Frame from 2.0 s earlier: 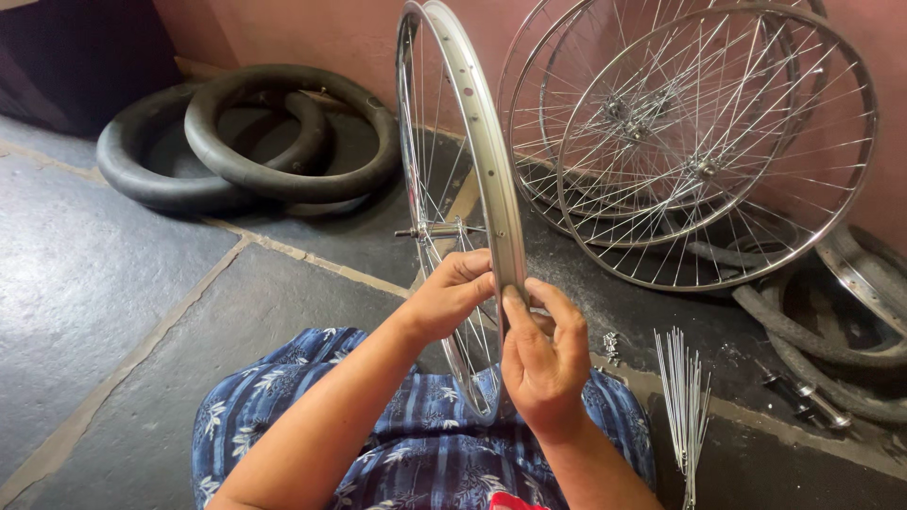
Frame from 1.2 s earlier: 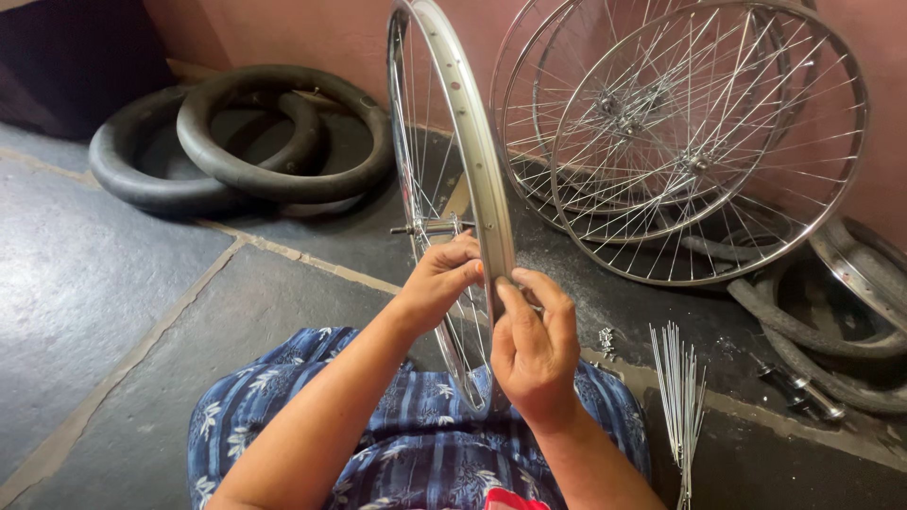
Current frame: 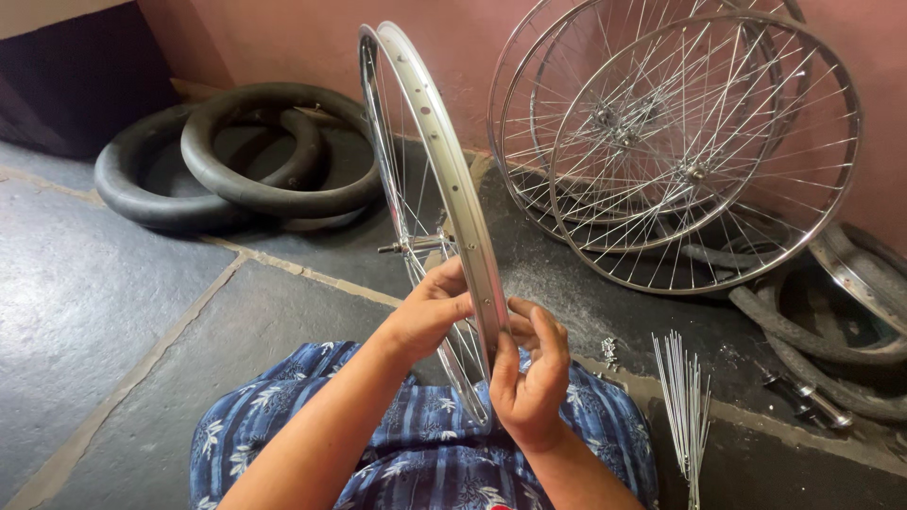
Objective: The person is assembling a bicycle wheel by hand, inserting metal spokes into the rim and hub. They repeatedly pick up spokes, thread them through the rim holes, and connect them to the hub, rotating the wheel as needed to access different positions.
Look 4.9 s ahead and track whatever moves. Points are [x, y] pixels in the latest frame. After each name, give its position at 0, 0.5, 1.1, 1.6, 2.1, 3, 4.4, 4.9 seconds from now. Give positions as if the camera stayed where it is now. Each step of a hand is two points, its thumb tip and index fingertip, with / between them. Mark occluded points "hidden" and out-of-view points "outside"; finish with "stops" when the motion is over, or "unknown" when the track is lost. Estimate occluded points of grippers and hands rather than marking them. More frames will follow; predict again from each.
partly laced silver bicycle wheel: [431, 241] [428, 240] [431, 240] [432, 239] [433, 240] [427, 242] [443, 241] [426, 221]
left hand: [479, 297]/[491, 289] [479, 292]/[491, 293] [479, 288]/[492, 300] [481, 285]/[494, 297] [486, 285]/[499, 295] [475, 286]/[497, 286] [474, 237]/[479, 230] [425, 188]/[440, 176]
right hand: [506, 334]/[539, 312] [506, 347]/[537, 323] [502, 393]/[513, 366] [502, 388]/[508, 354] [504, 390]/[514, 357] [499, 390]/[510, 359] [503, 375]/[506, 339] [459, 356]/[462, 310]

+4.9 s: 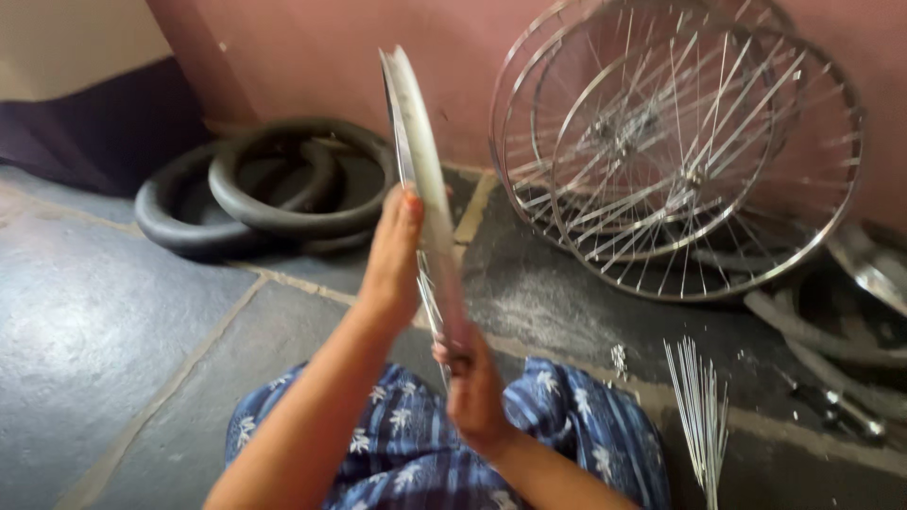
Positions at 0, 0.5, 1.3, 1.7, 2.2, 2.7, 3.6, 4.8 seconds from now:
partly laced silver bicycle wheel: [424, 234] [410, 226] [417, 228] [403, 220] [396, 207] [407, 222] [382, 218] [402, 218]
single metal spoke: hidden hidden hidden hidden [732, 415] [571, 303] [490, 287] [494, 270]
left hand: [417, 203]/[433, 192] [348, 251]/[358, 198] [320, 360]/[318, 312] [320, 322]/[296, 294] [291, 229]/[292, 161] [283, 321]/[274, 241] [250, 307]/[242, 226] [273, 321]/[264, 237]
right hand: [462, 363]/[463, 318] [492, 378]/[492, 346] [698, 462]/[720, 472] [714, 473]/[722, 481] [733, 472]/[740, 468] [554, 380]/[570, 336] [564, 328]/[545, 315] [544, 277]/[535, 280]

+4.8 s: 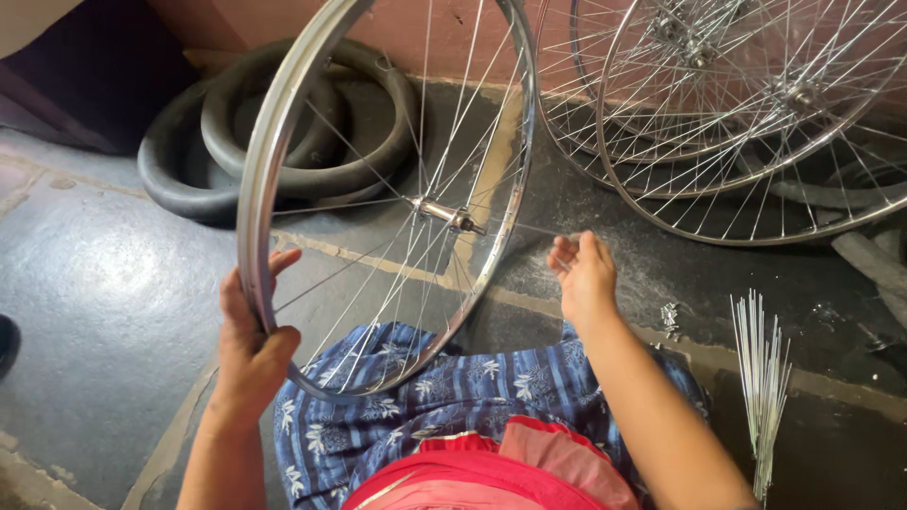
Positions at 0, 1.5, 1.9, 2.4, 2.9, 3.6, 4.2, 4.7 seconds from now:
partly laced silver bicycle wheel: [414, 203] [438, 209] [439, 210] [418, 210] [420, 210] [419, 208] [424, 212] [404, 197]
single metal spoke: [527, 228] [478, 215] [361, 217] [359, 195] [362, 217] [363, 215] hidden hidden
left hand: [287, 339]/[257, 253] [406, 211]/[412, 205] [317, 206]/[326, 202] [329, 188]/[302, 178] [378, 148]/[314, 152] [327, 164]/[330, 147] [355, 336]/[351, 279] [306, 310]/[302, 238]
right hand: [586, 235]/[575, 238] [474, 224]/[505, 202] [470, 222]/[503, 199] [458, 221]/[473, 202] [456, 218]/[469, 203] [459, 219]/[472, 201] [494, 228]/[505, 207] [693, 318]/[699, 303]

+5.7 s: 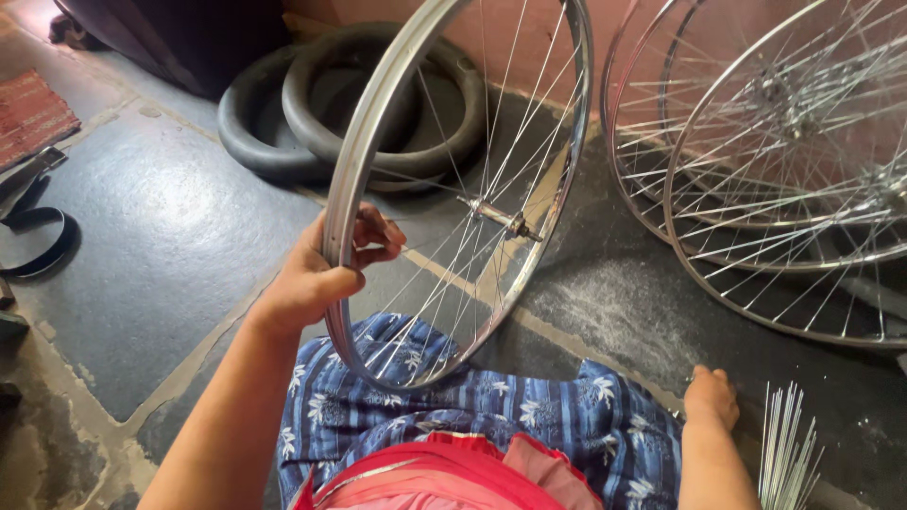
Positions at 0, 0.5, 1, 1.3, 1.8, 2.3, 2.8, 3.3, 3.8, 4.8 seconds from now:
partly laced silver bicycle wheel: [475, 205] [473, 203] [513, 212] [542, 221] [551, 235] [521, 244] [512, 244] [556, 251] [545, 247] [543, 245]
small metal spoke nipple: hidden hidden [588, 368] hidden hidden hidden [678, 434] [654, 366] hidden hidden
left hand: [350, 282]/[375, 204] [354, 293]/[385, 226] [492, 296]/[501, 234] [586, 311]/[578, 258] [590, 331]/[597, 321] [569, 352]/[573, 356] [579, 340]/[585, 343] [613, 350]/[621, 349] [610, 358]/[617, 350] [610, 340]/[618, 344]
right hand: [701, 360]/[710, 370] [685, 361]/[686, 359] [607, 370]/[606, 365] [498, 425]/[502, 414] [527, 463]/[530, 453] [529, 500]/[527, 492] [693, 434]/[701, 426] [663, 374]/[671, 365] [636, 375]/[634, 357] [630, 367]/[639, 356]

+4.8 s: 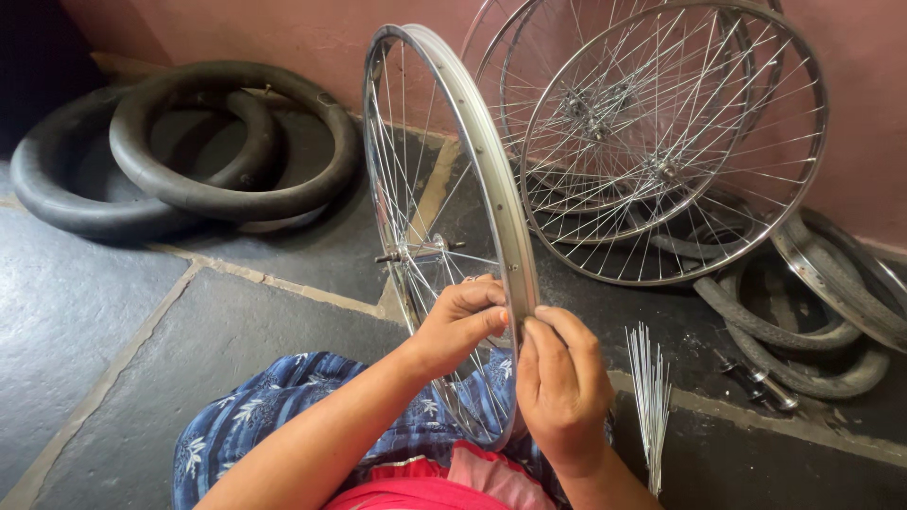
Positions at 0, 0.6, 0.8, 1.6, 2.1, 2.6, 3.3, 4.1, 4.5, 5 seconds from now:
partly laced silver bicycle wheel: [439, 246] [429, 247] [429, 249] [425, 251] [426, 250] [419, 255] [423, 252] [431, 263] [437, 263] [432, 255]
left hand: [510, 315]/[516, 318] [494, 319]/[499, 325] [496, 319]/[501, 325] [494, 322]/[501, 326] [496, 325]/[500, 333] [489, 330]/[500, 325] [498, 324]/[508, 325] [510, 340]/[517, 339] [505, 337]/[510, 340] [510, 335]/[520, 330]
right hand: [529, 328]/[533, 316] [510, 333]/[515, 319] [511, 333]/[514, 320] [510, 348]/[507, 328] [512, 344]/[512, 329] [508, 356]/[506, 348] [519, 351]/[529, 344] [547, 457]/[535, 442] [533, 424]/[528, 417] [527, 431]/[526, 431]

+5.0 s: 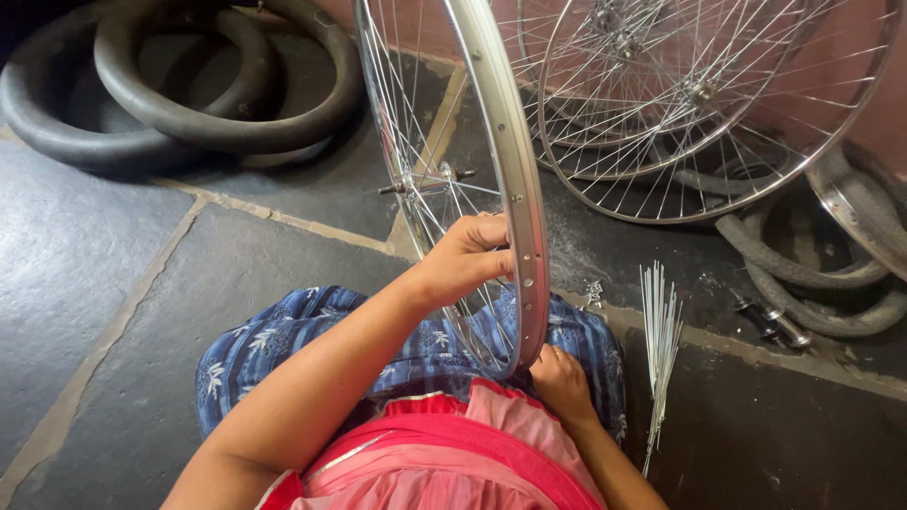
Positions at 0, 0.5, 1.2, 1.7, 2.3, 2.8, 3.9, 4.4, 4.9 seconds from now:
left hand: [526, 262]/[536, 257] [523, 259]/[531, 257] [520, 261]/[526, 259] [520, 257]/[526, 257] [515, 266]/[530, 252] [510, 264]/[526, 250] [501, 268]/[514, 264] [502, 262]/[512, 262] [495, 264]/[508, 256]
right hand: [535, 362]/[534, 362] [573, 296]/[579, 288] [538, 264]/[545, 257] [535, 263]/[543, 257] [538, 284]/[532, 269] [542, 282]/[530, 266] [521, 328]/[541, 294] [523, 325]/[539, 292] [517, 332]/[526, 302]

